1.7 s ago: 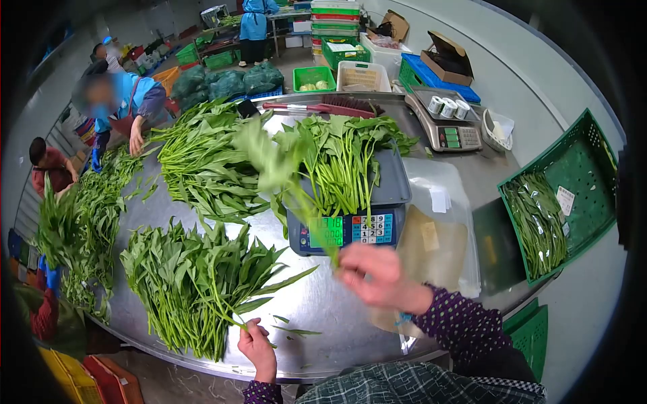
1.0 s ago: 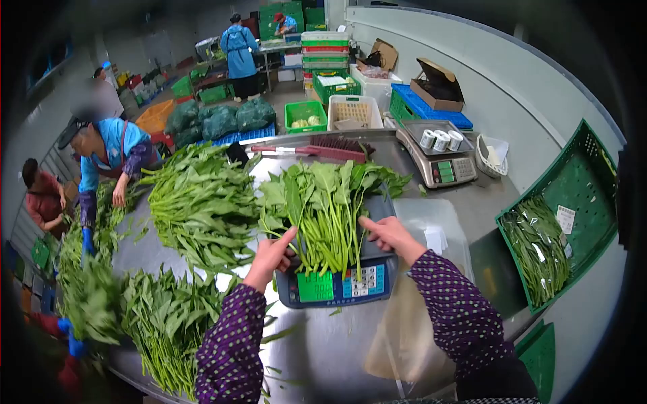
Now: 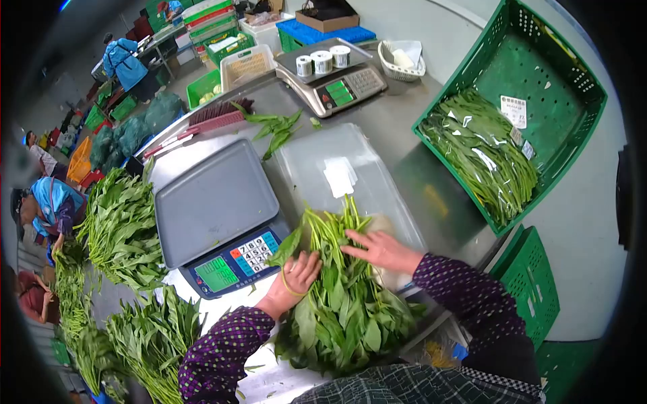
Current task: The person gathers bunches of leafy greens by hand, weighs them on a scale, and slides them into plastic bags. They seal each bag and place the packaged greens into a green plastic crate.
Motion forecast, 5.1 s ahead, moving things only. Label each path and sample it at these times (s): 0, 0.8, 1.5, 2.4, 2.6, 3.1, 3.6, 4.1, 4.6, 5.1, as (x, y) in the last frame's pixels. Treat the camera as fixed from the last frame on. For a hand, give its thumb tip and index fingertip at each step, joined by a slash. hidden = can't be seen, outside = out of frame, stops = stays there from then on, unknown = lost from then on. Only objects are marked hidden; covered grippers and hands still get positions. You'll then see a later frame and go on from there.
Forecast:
bunch of leafy greens: (339, 293) (351, 293) (357, 311) (357, 311) (357, 311) (358, 296) (356, 293) (354, 294) (345, 300) (388, 312)
translucent yellowish plastic sheet: (379, 232) (379, 232) (379, 232) (379, 232) (379, 232) (379, 232) (380, 255) (374, 254) (344, 276) (356, 287)
single leafy green stalk: hidden (311, 302) (299, 276) (288, 234) (307, 261) (315, 257) (318, 249) (318, 249) hidden hidden
left hand: (305, 280)/(315, 260) (317, 301)/(307, 302) (294, 292)/(294, 288) (306, 252)/(291, 238) (309, 293)/(307, 284) (322, 270)/(304, 260) (327, 284)/(332, 268) (341, 306)/(329, 308) (303, 288)/(285, 282) (390, 327)/(381, 309)
right hand: (370, 252)/(348, 244) (310, 210)/(319, 209) (364, 239)/(366, 235) (287, 241)/(301, 236) (313, 284)/(327, 274) (345, 254)/(356, 247) (389, 255)/(390, 248) (391, 244)/(396, 234) (380, 252)/(375, 247) (362, 315)/(369, 251)

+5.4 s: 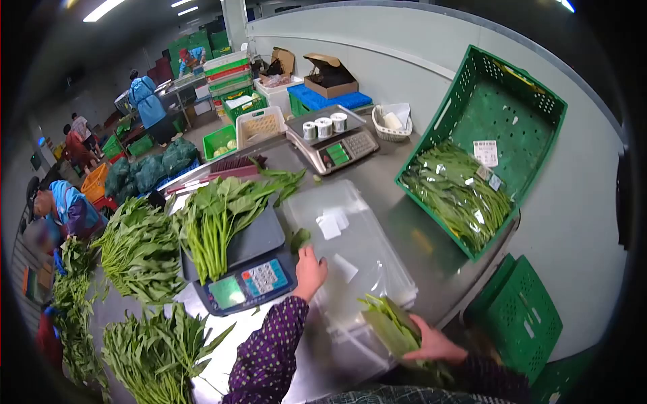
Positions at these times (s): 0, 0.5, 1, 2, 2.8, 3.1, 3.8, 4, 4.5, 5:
bunch of leafy greens: (404, 338) (408, 332) (425, 337) (455, 340) (463, 347) (449, 346) (448, 345) (455, 342) (428, 352) (423, 354)
translucent yellowish plastic sheet: (392, 335) (399, 332) (416, 340) (447, 343) (458, 349) (446, 347) (442, 344) (448, 344) (421, 354) (415, 356)
clear plastic bag with white label: (349, 258) (355, 259) (351, 280) (368, 288) (376, 289) (369, 285) (366, 287) (363, 284) (356, 274) (351, 269)
left hand: (322, 259)/(311, 244) (348, 268)/(340, 248) (337, 290)/(335, 285) (347, 289)/(350, 285) (389, 282)/(381, 271) (412, 308)/(409, 280) (377, 313)/(377, 297) (386, 326)/(393, 300) (366, 330)/(363, 319) (362, 329)/(361, 322)
right hand: (404, 356)/(412, 314) (412, 359)/(430, 320) (419, 365)/(443, 327) (442, 362)/(473, 332) (449, 369)/(478, 344) (441, 371)/(468, 340) (440, 351)/(466, 320) (443, 356)/(471, 324) (422, 370)/(445, 333) (417, 373)/(441, 336)

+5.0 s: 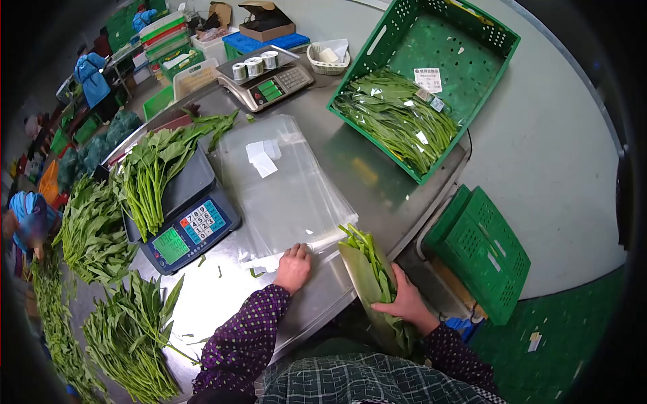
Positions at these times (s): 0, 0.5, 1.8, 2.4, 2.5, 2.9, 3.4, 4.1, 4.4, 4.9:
bunch of leafy greens: (378, 286) (353, 295) (303, 307) (256, 233) (266, 260) (304, 301) (316, 280) (347, 330) (360, 326) (353, 302)
translucent yellowish plastic sheet: (368, 288) (341, 295) (279, 281) (276, 193) (281, 202) (302, 225) (323, 226) outside (328, 137) (328, 137)
clear plastic bag with white label: (283, 197) (295, 213) (290, 239) (268, 275) (277, 298) (302, 323) (314, 297) (342, 345) (354, 336) (356, 314)
left hand: (309, 264)/(307, 256) (303, 249)/(300, 241) (267, 297)/(254, 271) (173, 307)/(97, 197) (153, 285)/(97, 167) (244, 281)/(208, 230) (310, 325)/(309, 325) (275, 297)/(258, 312) (279, 317)/(257, 307) (278, 393)/(267, 390)
right hand: (374, 307)/(394, 264) (351, 313)/(359, 263) (327, 288)/(328, 284) (377, 184)/(378, 178) (386, 153)/(385, 147) (335, 283)/(348, 248) (326, 329)/(344, 304) unknown

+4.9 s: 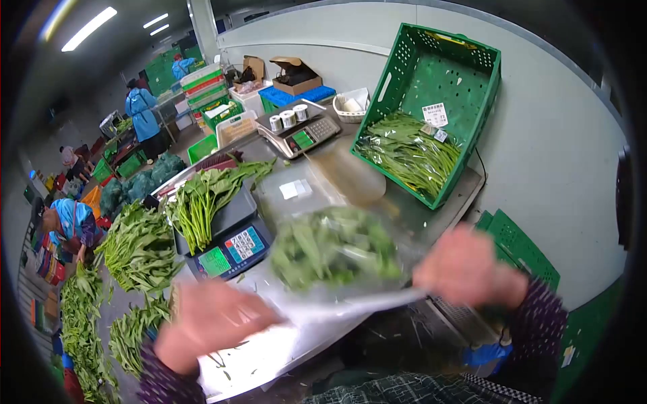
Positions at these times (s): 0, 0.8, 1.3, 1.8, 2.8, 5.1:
bunch of leafy greens: (334, 250) (337, 286) (338, 292) (339, 292) (334, 292) (408, 147)
clear plastic bag with white label: (336, 261) (341, 292) (342, 300) (343, 300) (335, 296) (408, 147)
left hand: (276, 311)/(269, 311) (332, 385)/(336, 380) (325, 383)/(326, 378) (319, 380)/(318, 375) (312, 379)/(325, 368) unknown
right hand: (423, 278)/(420, 273) (349, 380)/(350, 374) (364, 389)/(369, 383) (356, 396)/(360, 389) (389, 351)/(378, 346) unknown

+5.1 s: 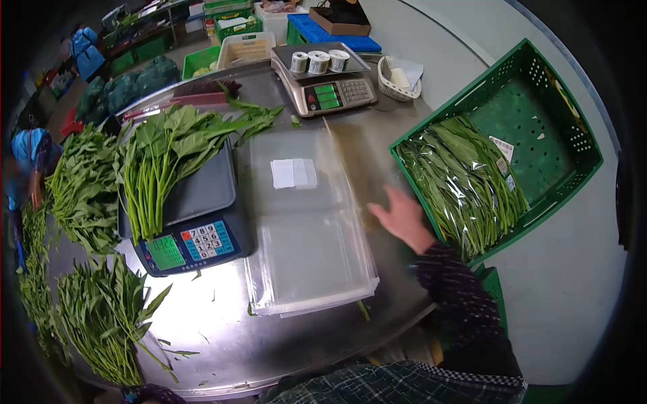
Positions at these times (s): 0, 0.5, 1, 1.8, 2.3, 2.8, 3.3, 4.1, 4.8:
bunch of leafy greens: (167, 160) (167, 160) (167, 160) (167, 160) (164, 163) (188, 183) (271, 180) (285, 296) (346, 346)
translucent yellowish plastic sheet: (359, 177) hidden hidden (264, 305) (264, 305) (264, 305) (264, 305) (293, 264) (332, 350)

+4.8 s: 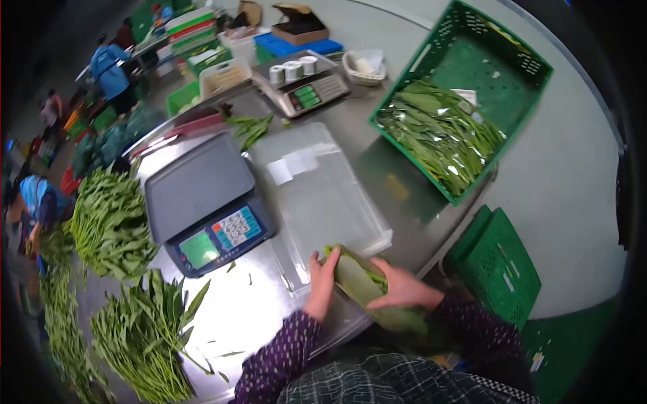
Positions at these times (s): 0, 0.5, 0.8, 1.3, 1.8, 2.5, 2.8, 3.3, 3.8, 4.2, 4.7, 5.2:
bunch of leafy greens: (379, 293) (409, 290) (397, 297) (377, 295) (354, 294) (340, 299) (337, 279) (315, 206) (329, 223) (359, 297) (385, 281) (359, 238)
translucent yellowish plastic sheet: (366, 288) (401, 290) (389, 296) (371, 295) (334, 279) (324, 282) (334, 283) (351, 310) (343, 306) (525, 73) (492, 236) (492, 236)
clear plastic bag with white label: (318, 202) (325, 200) (321, 202) (334, 212) (319, 224) (333, 239) (342, 273) (333, 268) (341, 294) (378, 337) (437, 316) (371, 283)
left hand: (344, 253)/(324, 249) (335, 260)/(326, 241) (326, 259)/(323, 250) (336, 248)/(335, 243) (314, 267)/(317, 268) (301, 313)/(310, 287) (306, 314)/(289, 280) (207, 254)/(150, 179) (334, 312)/(319, 298) (332, 334)/(323, 334) (385, 362)/(366, 365) (348, 270)/(315, 294)
right hand: (370, 301)/(375, 254) (406, 303)/(415, 263) (393, 308)/(403, 268) (376, 307)/(385, 264) (357, 252)/(360, 243) (367, 303)/(367, 300) (379, 292)/(384, 291) (422, 143)/(429, 148) (362, 300)/(376, 276) (539, 140)/(548, 110) (502, 236)/(525, 197) (487, 210)/(493, 201)

